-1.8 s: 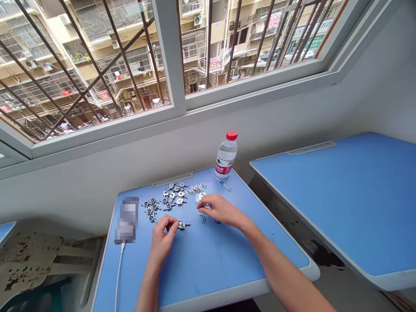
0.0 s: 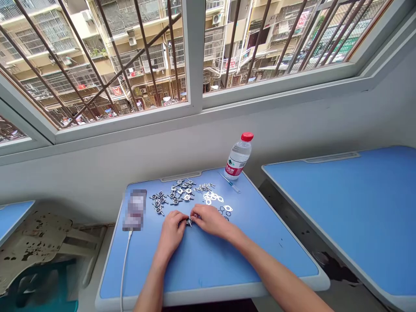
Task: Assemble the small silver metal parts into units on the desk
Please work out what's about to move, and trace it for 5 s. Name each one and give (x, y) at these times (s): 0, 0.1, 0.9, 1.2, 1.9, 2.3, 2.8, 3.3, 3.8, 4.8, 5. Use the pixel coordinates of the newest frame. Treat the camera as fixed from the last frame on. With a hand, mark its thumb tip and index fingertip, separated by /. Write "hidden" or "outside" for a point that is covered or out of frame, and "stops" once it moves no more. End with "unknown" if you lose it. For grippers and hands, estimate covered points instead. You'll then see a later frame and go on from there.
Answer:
small silver metal cover with spout: hidden hidden hidden hidden hidden hidden (208, 189) (211, 192) (196, 205) (191, 223) (191, 223)
left hand: (184, 220)/(190, 220) (184, 220)/(190, 220) (182, 216)/(187, 217) (181, 216)/(187, 216) (181, 216)/(187, 216) (181, 216)/(187, 217) (182, 215)/(186, 216) (180, 215)/(185, 216) (183, 214)/(186, 210) (182, 214)/(184, 218) (183, 217)/(188, 217)
right hand: (194, 216)/(192, 220) (195, 215)/(191, 218) (224, 193)/(220, 195) (220, 195)/(215, 197) (208, 196)/(206, 194) (207, 197)/(207, 196) (206, 197)/(207, 195) (211, 196)/(211, 198) (197, 206)/(198, 210) (198, 226)/(197, 230) (198, 226)/(196, 230)

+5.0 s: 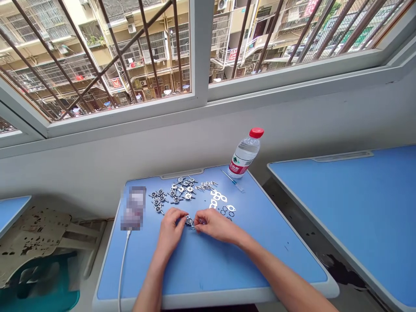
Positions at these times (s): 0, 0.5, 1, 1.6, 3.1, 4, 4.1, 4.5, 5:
left hand: (184, 217)/(189, 217) (182, 222)/(192, 217) (186, 230)/(192, 219) (188, 224)/(191, 221) (189, 224)/(195, 224) (190, 226)/(195, 224) (190, 226)/(195, 224) (190, 228)/(194, 221) (189, 227)/(194, 225)
right hand: (200, 227)/(197, 231) (194, 217)/(192, 222) (201, 219)/(197, 218) (201, 221)/(199, 224) (204, 224)/(203, 230) stops

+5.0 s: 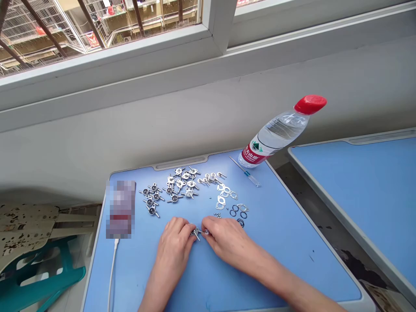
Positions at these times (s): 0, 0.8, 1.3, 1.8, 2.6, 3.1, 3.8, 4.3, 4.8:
small thin screwdriver: (205, 232) (206, 232) (206, 233) (209, 230) (225, 214) (227, 198) (217, 204) (206, 226) hidden
right hand: (209, 230)/(207, 236) (210, 230)/(207, 237) (211, 231)/(208, 238) (211, 227)/(210, 233) (231, 215)/(229, 224) (227, 197)/(220, 200) (211, 205)/(207, 210) (200, 229)/(198, 236) (197, 231)/(197, 236)

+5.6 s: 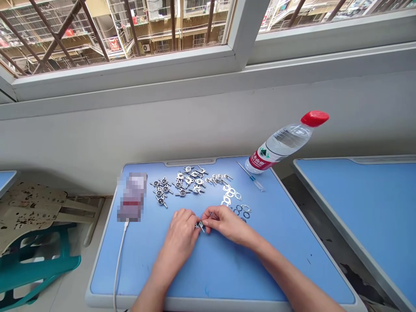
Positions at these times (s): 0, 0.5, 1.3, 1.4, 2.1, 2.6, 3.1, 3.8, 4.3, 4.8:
right hand: (204, 222)/(203, 226) (205, 221)/(205, 228) (204, 220)/(206, 223) (206, 214)/(208, 219) (213, 207)/(212, 221) (207, 212)/(207, 223) (207, 213)/(200, 214) (214, 213)/(201, 206) (206, 220)/(199, 221) (213, 217)/(197, 215)

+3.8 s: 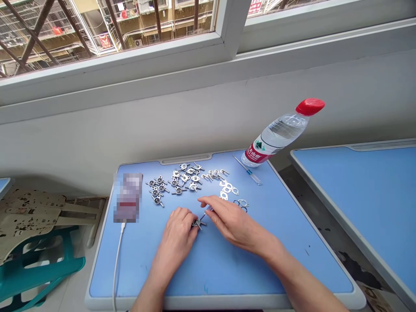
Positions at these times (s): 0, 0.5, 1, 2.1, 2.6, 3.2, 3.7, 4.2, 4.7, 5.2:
silver metal valve body with spouts: (198, 224) (196, 223) (197, 223) (198, 224) (198, 224) (198, 217) (195, 209) (194, 210) (199, 217) (198, 219)
small silver metal cover with spout: (198, 223) (198, 223) (198, 223) (199, 223) (199, 223) (199, 216) (195, 208) (195, 210) (199, 215) (198, 218)
small thin screwdriver: (205, 214) (200, 218) (199, 217) (203, 219) (204, 216) (205, 206) (203, 202) (207, 205) (220, 194) (224, 195)
left hand: (192, 225)/(198, 225) (193, 224)/(197, 227) (192, 225)/(197, 226) (195, 226)/(198, 226) (194, 225)/(201, 224) (196, 217)/(198, 218) (193, 210)/(196, 209) (194, 214)/(195, 209) (189, 221)/(200, 207) (196, 222)/(200, 207)
right hand: (208, 211)/(196, 205) (201, 219)/(194, 220) (207, 216)/(192, 214) (212, 218)/(197, 221) (206, 210)/(200, 214) (200, 197)/(198, 196) (205, 201)/(195, 203) (210, 199)/(205, 203) (225, 189)/(218, 187) (227, 190)/(221, 189)

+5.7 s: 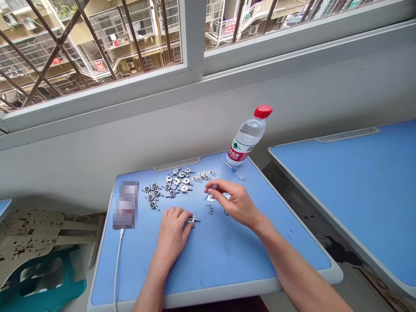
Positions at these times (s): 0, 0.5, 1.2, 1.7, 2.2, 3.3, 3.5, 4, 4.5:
small thin screwdriver: (209, 193) (216, 190) (213, 199) (211, 204) hidden (198, 214) (201, 208) (206, 201) (195, 210)
right hand: (209, 190)/(206, 191) (215, 191)/(213, 198) (222, 196)/(221, 202) (207, 205)/(205, 209) (193, 215)/(193, 219) (194, 214)/(192, 219) (198, 208)/(192, 210) (201, 197)/(201, 208) (194, 207)/(193, 215)

